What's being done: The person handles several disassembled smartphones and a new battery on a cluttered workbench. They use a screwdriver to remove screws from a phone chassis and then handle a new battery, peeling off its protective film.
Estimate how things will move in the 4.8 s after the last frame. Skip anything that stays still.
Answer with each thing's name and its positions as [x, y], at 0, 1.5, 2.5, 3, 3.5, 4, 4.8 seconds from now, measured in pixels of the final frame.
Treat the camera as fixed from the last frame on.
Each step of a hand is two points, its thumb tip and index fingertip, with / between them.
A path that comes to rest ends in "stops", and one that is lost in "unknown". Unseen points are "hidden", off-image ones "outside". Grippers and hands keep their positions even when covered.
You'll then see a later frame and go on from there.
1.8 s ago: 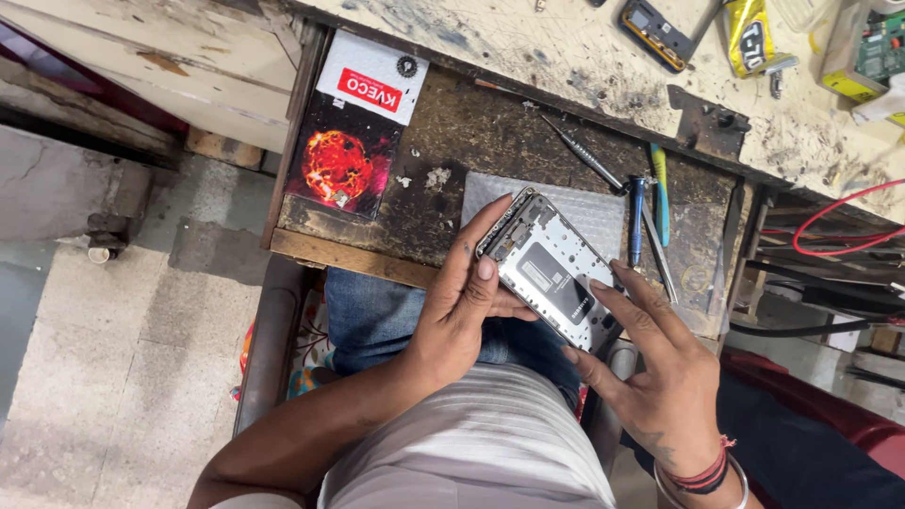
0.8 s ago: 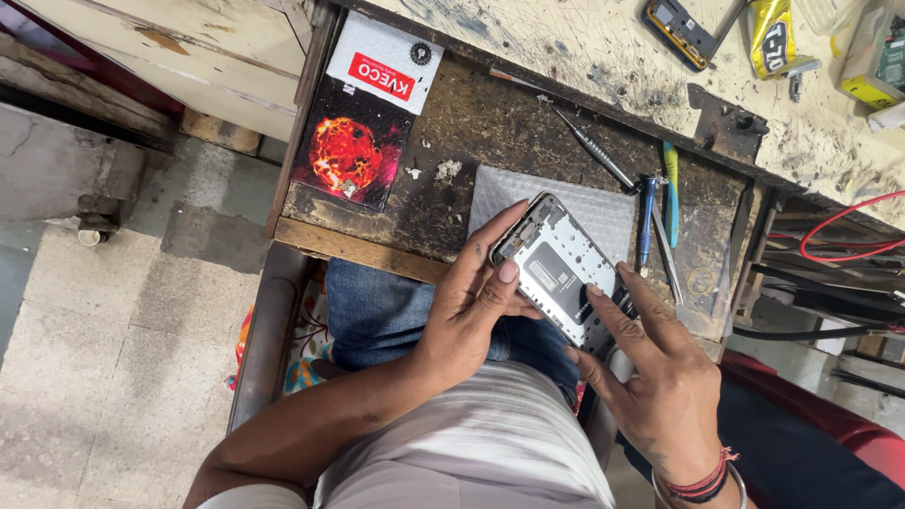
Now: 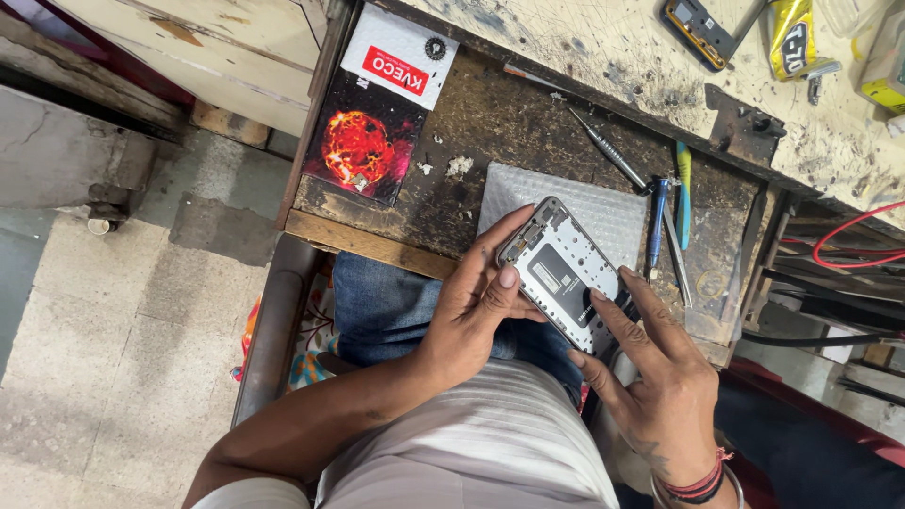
opened silver smartphone chassis: [566, 277] [544, 328] [529, 356] [566, 350] [564, 339] [563, 351] [544, 339]
left hand: [510, 270]/[523, 214] [486, 294]/[504, 264] [520, 368]/[527, 343] [524, 353]/[523, 332] [539, 347]/[533, 331] [562, 348]/[564, 338] [535, 333]/[535, 320]
right hand: [571, 356]/[598, 294] [606, 352]/[594, 332] [569, 359]/[578, 344] [615, 359]/[621, 344] [599, 351]/[607, 332] [568, 359]/[579, 333] [584, 349]/[587, 320]

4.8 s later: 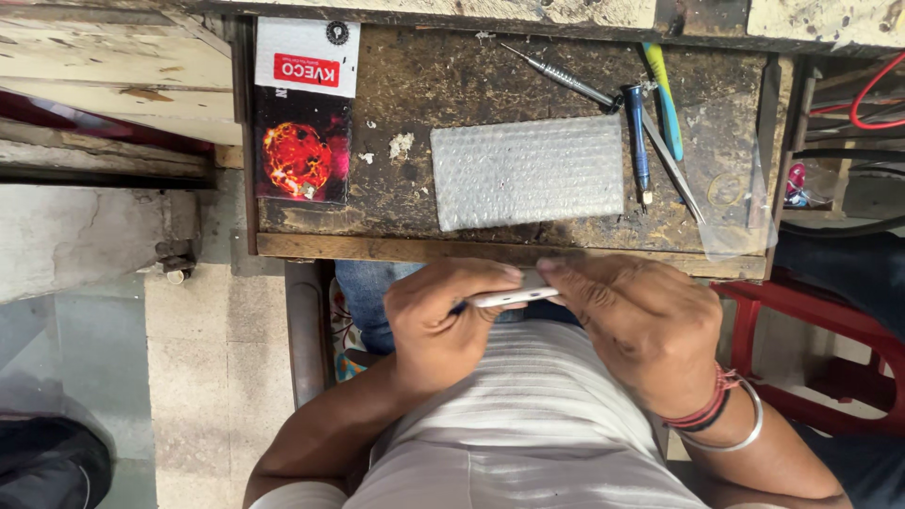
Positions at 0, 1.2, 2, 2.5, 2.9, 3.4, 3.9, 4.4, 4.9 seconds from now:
opened silver smartphone chassis: [523, 293] [533, 249] [550, 262] [552, 260] [551, 255] [562, 251] [563, 223] [534, 169] [534, 169]
left hand: [515, 288]/[507, 276] [482, 257]/[475, 242] [510, 275]/[516, 248] [511, 273]/[510, 246] [525, 283]/[527, 233] [553, 261]/[575, 227] [507, 214]/[511, 190] [490, 148]/[493, 128] [505, 162]/[500, 124]
right hand: [572, 292]/[561, 264] [599, 265]/[613, 225] [598, 263]/[597, 232] [598, 272]/[603, 219] [598, 259]/[606, 223] [592, 263]/[602, 242] [605, 235]/[607, 214] [724, 144]/[743, 115] outside

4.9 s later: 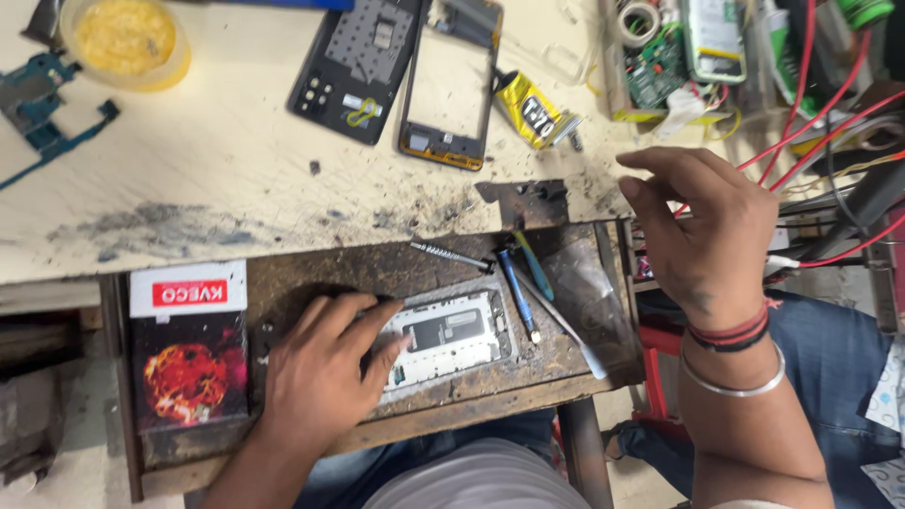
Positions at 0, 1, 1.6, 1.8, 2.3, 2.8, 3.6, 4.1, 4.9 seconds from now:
HIKO replacement screen with blue backing: hidden hidden hidden hidden hidden hidden outside [565, 352] [426, 345]
white packaging sleeve with red print: hidden hidden hidden hidden hidden hidden outside [667, 379] [732, 113]
left hand: [406, 343]/[395, 307] [412, 357]/[398, 306] [382, 374]/[382, 293] [381, 373]/[381, 292] [391, 374]/[389, 291] [394, 371]/[390, 288] [401, 373]/[399, 285] [550, 427]/[525, 340] [400, 386]/[384, 340]
right hand: [635, 179]/[641, 162] [523, 329]/[476, 298] [518, 349]/[477, 311] [517, 352]/[477, 311] [515, 353]/[479, 312] [706, 367]/[707, 324] outside [572, 369]/[594, 315] [772, 82]/[816, 54]

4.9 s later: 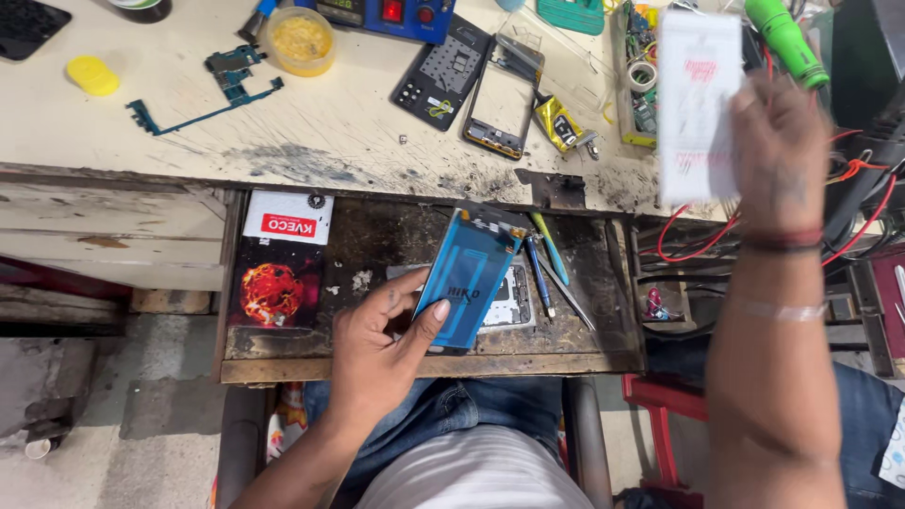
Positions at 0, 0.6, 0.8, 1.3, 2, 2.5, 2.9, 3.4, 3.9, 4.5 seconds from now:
HIKO replacement screen with blue backing: [467, 280] [473, 308] [522, 271] [403, 301] [430, 322] [435, 327] [443, 328] [454, 324] stops
white packaging sleeve with red print: [699, 109] [702, 87] stops
left hand: [442, 308]/[434, 273] [474, 346]/[493, 318] [467, 340]/[410, 256] [451, 397]/[445, 281] [443, 360]/[422, 261] [444, 366]/[427, 265] stops
right hand: [735, 108]/[764, 91] [544, 322]/[525, 311] [551, 300]/[555, 285] [495, 311]/[466, 293] [453, 359]/[440, 332] [459, 366]/[448, 344] [460, 376]/[450, 345] [440, 376]/[437, 347] [442, 375]/[442, 338] [440, 365]/[442, 329]

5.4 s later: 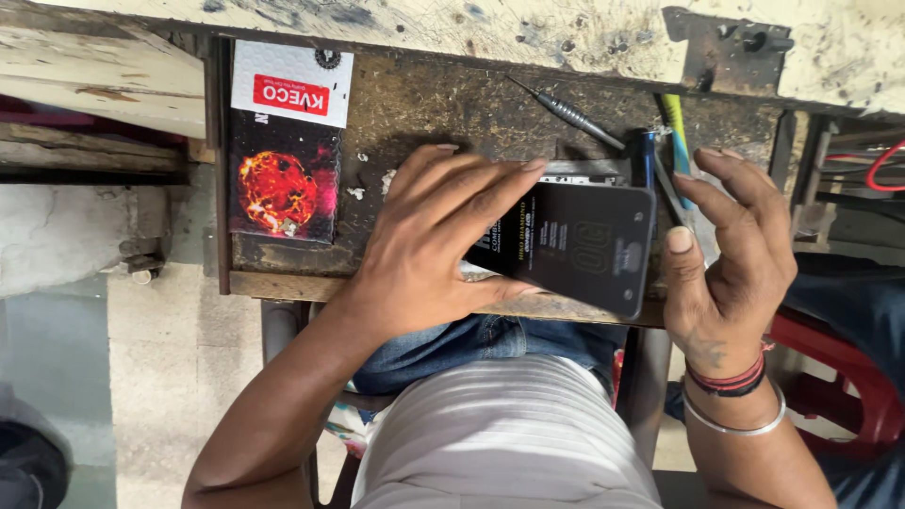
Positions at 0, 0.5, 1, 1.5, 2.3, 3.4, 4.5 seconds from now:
opened silver smartphone chassis: [573, 175] hidden hidden hidden hidden [491, 242] [511, 216]
HIKO replacement screen with blue backing: [554, 238] [552, 216] [551, 223] [529, 248] [512, 213] [487, 238] [501, 214]
left hand: [532, 294]/[534, 164] [523, 269]/[538, 158] [516, 265]/[552, 165] [441, 258]/[517, 141] [426, 110]/[573, 112] [393, 133]/[543, 157] [516, 211]/[490, 98]
right hand: [666, 224]/[680, 181] [653, 230]/[672, 182] [577, 244]/[590, 177] [562, 264]/[554, 240] [539, 247]/[517, 216] [510, 293]/[531, 243] [532, 266]/[546, 226]

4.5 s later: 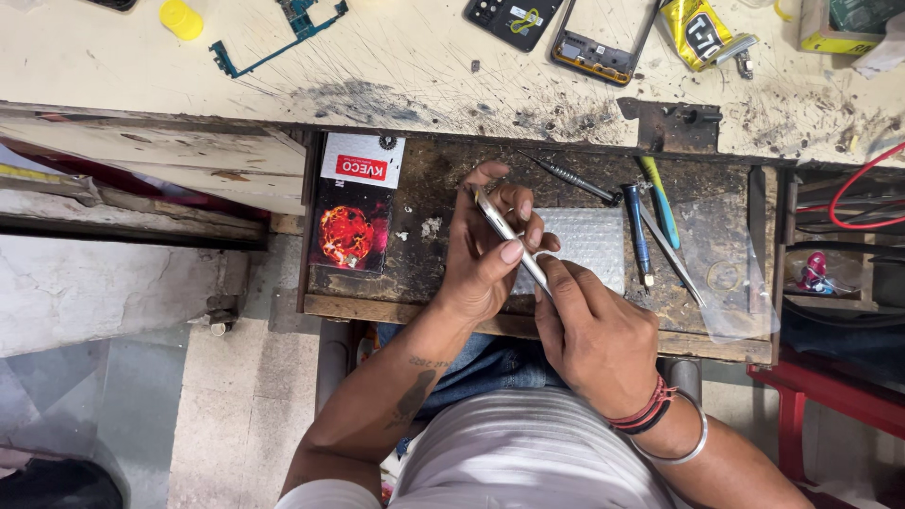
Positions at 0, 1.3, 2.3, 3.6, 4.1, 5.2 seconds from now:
left hand: [521, 243]/[502, 164] [433, 196]/[531, 182] [436, 194]/[528, 178] [429, 194]/[517, 176] [430, 194]/[518, 175] [418, 193]/[519, 165]
right hand: [541, 293]/[549, 258] [536, 290]/[528, 279] [561, 285]/[537, 265] [554, 294]/[539, 265] stops

